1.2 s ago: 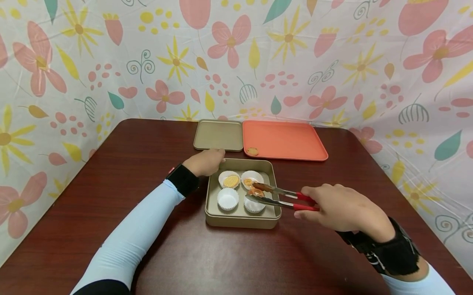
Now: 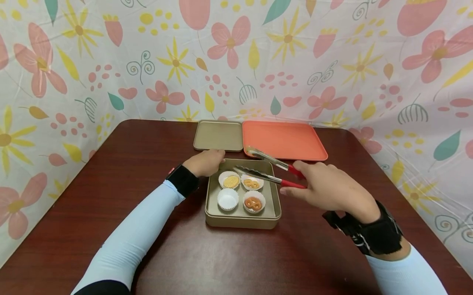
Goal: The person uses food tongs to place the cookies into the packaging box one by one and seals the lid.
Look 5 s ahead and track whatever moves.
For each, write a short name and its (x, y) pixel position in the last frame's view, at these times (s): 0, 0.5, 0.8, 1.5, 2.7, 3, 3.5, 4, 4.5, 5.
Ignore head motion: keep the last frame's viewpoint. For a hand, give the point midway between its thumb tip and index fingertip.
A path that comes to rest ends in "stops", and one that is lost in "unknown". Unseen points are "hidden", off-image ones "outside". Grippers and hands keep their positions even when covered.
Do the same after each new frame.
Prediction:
red-handled metal tongs: (275, 171) (270, 147) (271, 146) (275, 155) (275, 151) (276, 152) (276, 153) (276, 154) (276, 153) (280, 141)
round chocolate chip cookie: (252, 152) (252, 152) (252, 152) (252, 152) (255, 149) (256, 149) (263, 145) (263, 145) (264, 143) (269, 131)
right hand: (296, 187) (292, 163) (290, 160) (286, 163) (287, 161) (287, 164) (288, 164) (286, 165) (287, 164) (294, 157)

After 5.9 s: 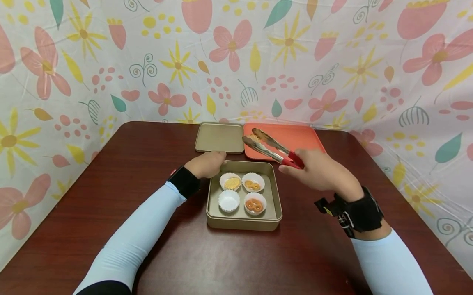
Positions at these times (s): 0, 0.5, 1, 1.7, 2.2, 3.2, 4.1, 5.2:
red-handled metal tongs: (276, 152) (269, 171) (262, 186) (258, 196) (255, 199) (255, 182) (257, 137) (335, 128)
round chocolate chip cookie: (255, 138) (242, 159) (234, 176) (232, 189) (229, 195) (229, 203) stops
right hand: (297, 171) (293, 190) (286, 202) (281, 209) (279, 213) (281, 201) (276, 155) (341, 133)

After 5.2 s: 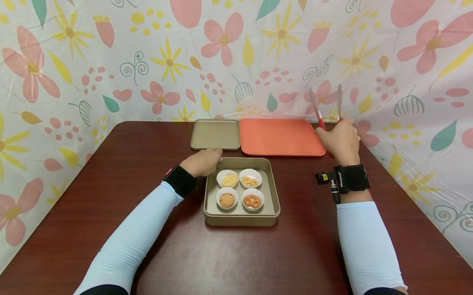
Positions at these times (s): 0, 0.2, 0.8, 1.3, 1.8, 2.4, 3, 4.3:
red-handled metal tongs: (330, 121) (335, 125) (341, 141) (339, 149) (338, 151) (338, 152) (338, 157) (338, 157)
left hand: (228, 160) (228, 160) (227, 161) (227, 161) (227, 161) (226, 161) (226, 158) (195, 154)
right hand: (336, 125) (345, 127) (351, 141) (345, 153) (344, 157) (343, 160) (349, 142) (334, 140)

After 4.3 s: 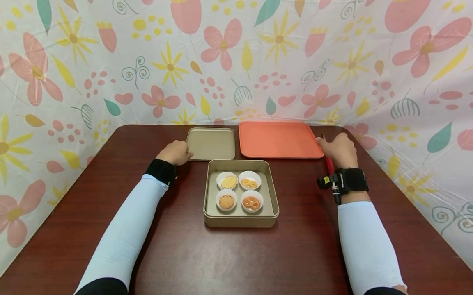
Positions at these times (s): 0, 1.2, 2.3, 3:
square gold tin lid: (211, 143) (208, 144) (234, 128) (243, 127)
left hand: (195, 157) (189, 146) (205, 139) (219, 137)
right hand: (332, 142) (324, 143) (277, 138) (279, 133)

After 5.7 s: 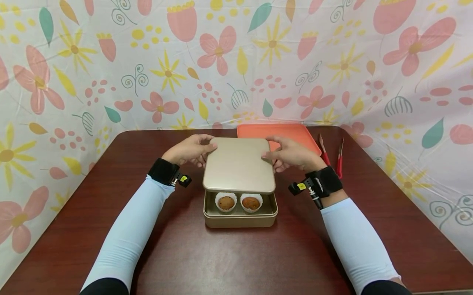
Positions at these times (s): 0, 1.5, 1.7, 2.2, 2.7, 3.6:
square gold tin lid: (239, 164) (239, 185) stops
left hand: (224, 143) (222, 168) stops
right hand: (270, 147) (264, 166) (265, 167) (267, 167) (268, 168) (244, 198)

